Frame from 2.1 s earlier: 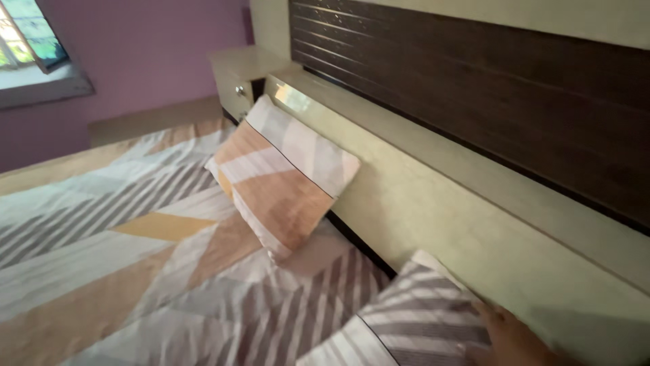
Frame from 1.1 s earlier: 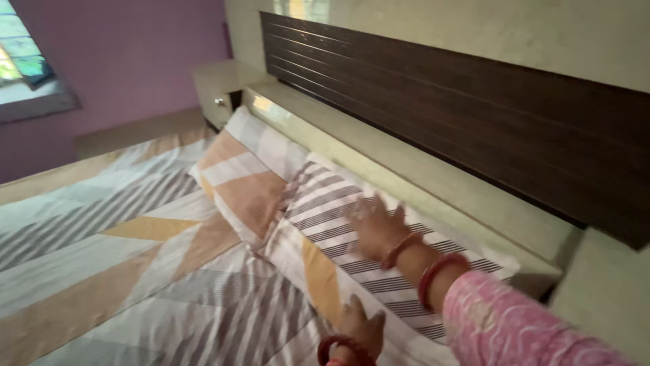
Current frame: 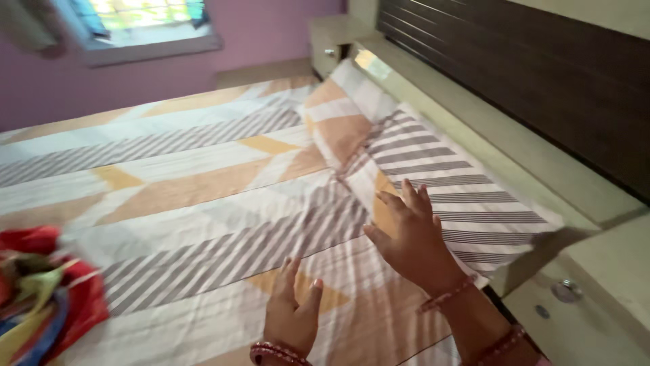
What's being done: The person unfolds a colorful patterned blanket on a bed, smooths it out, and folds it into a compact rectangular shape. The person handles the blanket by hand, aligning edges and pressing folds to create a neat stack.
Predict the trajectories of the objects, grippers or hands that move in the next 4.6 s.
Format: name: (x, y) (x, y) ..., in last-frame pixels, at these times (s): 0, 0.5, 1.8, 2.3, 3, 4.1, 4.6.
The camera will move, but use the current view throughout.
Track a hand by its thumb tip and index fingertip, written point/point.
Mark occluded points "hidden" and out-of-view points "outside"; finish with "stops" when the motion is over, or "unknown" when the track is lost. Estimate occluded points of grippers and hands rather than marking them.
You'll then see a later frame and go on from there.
red patterned blanket: (41, 295) (41, 295) outside outside hidden hidden hidden
left hand: (317, 283)/(295, 259) outside unknown
right hand: (365, 232)/(381, 193) outside/(191, 335) outside outside unknown

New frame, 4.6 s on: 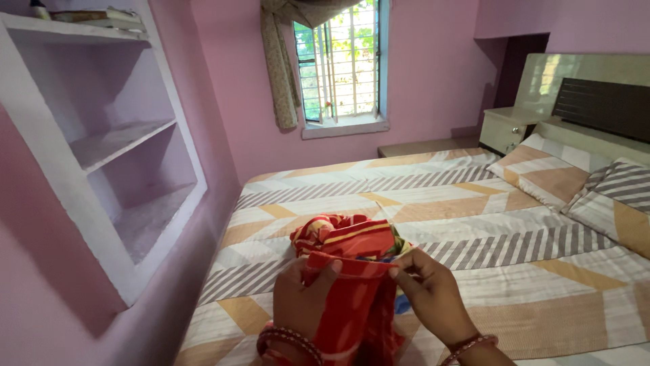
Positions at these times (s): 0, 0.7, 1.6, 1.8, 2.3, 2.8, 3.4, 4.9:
red patterned blanket: (350, 280) (351, 284) (352, 287) (356, 278) (351, 281) (369, 278) (356, 271) (351, 295)
left hand: (334, 264)/(332, 268) (329, 257)/(330, 257) (312, 268)/(302, 272) (356, 291)/(334, 261) (328, 280)/(337, 273) (330, 298)/(341, 291) (349, 308)/(345, 288) (318, 276)/(302, 282)
right hand: (393, 273)/(394, 275) (369, 322)/(369, 306) (408, 258)/(407, 267) (374, 267)/(371, 269) (372, 328)/(358, 316) (445, 229)/(439, 227) (386, 274)/(400, 278) (386, 305)/(384, 294)

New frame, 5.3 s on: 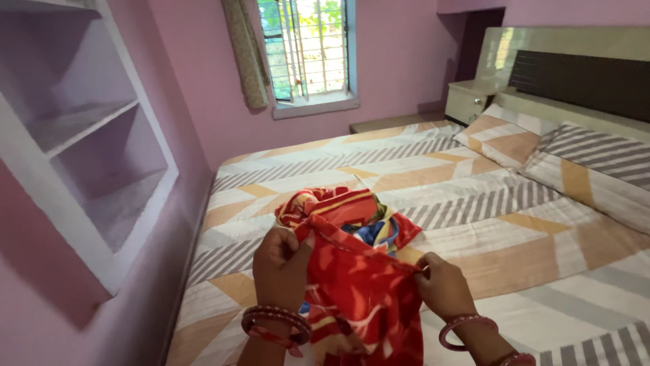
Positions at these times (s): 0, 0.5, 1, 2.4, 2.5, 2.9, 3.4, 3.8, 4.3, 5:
red patterned blanket: (355, 266) (354, 274) (375, 244) (314, 290) (295, 288) (286, 291) (277, 299) (233, 291) (223, 285) (222, 287)
left hand: (313, 237)/(297, 246) (334, 263)/(332, 249) (390, 239)/(380, 235) (291, 290)/(282, 260) (282, 306)/(271, 273) (225, 276)/(222, 280) (204, 286)/(168, 262) (215, 303)/(224, 279) (143, 225)/(147, 212) (238, 226)/(251, 217)
right hand: (418, 270)/(419, 266) (402, 218)/(407, 219) (393, 257)/(391, 244) (325, 272)/(323, 258) (296, 301)/(291, 286) (341, 331)/(342, 314) (329, 284)/(333, 281) (214, 319)/(216, 307) (336, 341)/(351, 327) (239, 365)/(247, 352)

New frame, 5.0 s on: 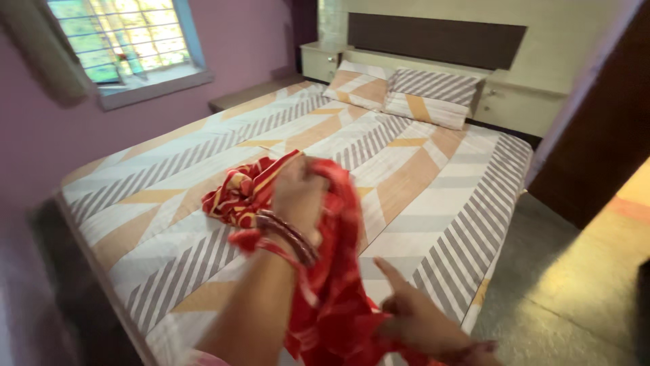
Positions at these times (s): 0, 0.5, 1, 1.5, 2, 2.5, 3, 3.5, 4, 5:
red patterned blanket: (320, 249) (317, 229) (301, 241) (307, 261) (299, 257) (268, 233) (244, 205) (249, 200) (255, 205) (239, 204)
left hand: (322, 177)/(325, 165) (316, 198)/(300, 181) (370, 322)/(374, 273) (421, 314)/(394, 298) (381, 265)/(379, 268) (366, 219)/(362, 232) (335, 211)/(346, 203) (319, 214)/(319, 211) (313, 180)/(318, 182) (326, 196)/(335, 196)
right hand: (380, 300)/(368, 291) (426, 209)/(425, 209) (474, 237)/(468, 229) (443, 245)/(432, 231) (399, 303)/(396, 254) (342, 277)/(338, 266) (296, 233)/(296, 224) (351, 212)/(360, 216) (345, 192)/(352, 193) (312, 226)/(328, 215)

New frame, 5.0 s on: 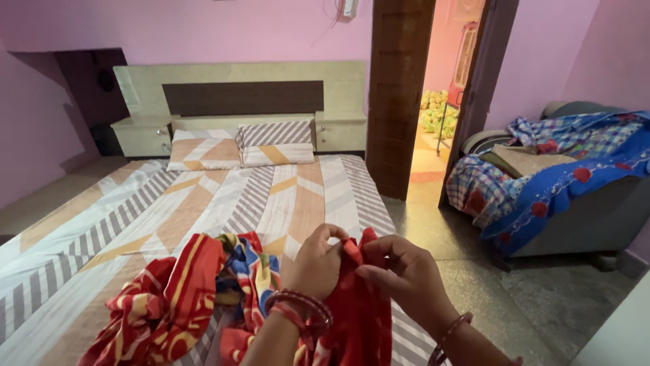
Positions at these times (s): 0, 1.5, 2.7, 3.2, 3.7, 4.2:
red patterned blanket: (249, 305) (292, 323) (327, 225) (342, 250) (314, 284) (336, 275)
left hand: (341, 242)/(347, 239) (339, 228)/(334, 226) (241, 152)/(246, 151) (300, 197)/(302, 203) (341, 221)/(345, 219) (330, 277)/(321, 279)
right hand: (363, 270)/(365, 254) (350, 235)/(345, 226) (464, 116)/(461, 111) (439, 136)/(433, 134) (354, 227)/(362, 221) (391, 192)/(379, 175)

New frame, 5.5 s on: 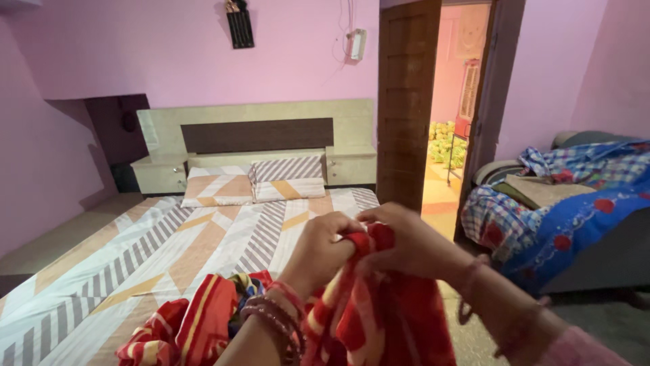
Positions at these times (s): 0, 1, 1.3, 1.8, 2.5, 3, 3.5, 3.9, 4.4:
red patterned blanket: (330, 310) (356, 295) (302, 250) (332, 306) (393, 312) (414, 318) (403, 334) (401, 326) (360, 318)
left hand: (353, 239)/(358, 237) (292, 241)/(295, 242) (169, 118)/(167, 123) (181, 297)/(180, 300) (368, 320)/(366, 326) (400, 342)/(412, 329) (425, 295)/(429, 285) (377, 330)/(376, 322) (270, 268)/(278, 264)
right hand: (366, 261)/(363, 216) (426, 220)/(420, 203) (424, 182)/(421, 179) (385, 176)/(389, 170) (444, 169)/(442, 170) (460, 176)/(454, 180) (411, 230)/(410, 222) (451, 184)/(455, 182) (455, 224)/(464, 200)

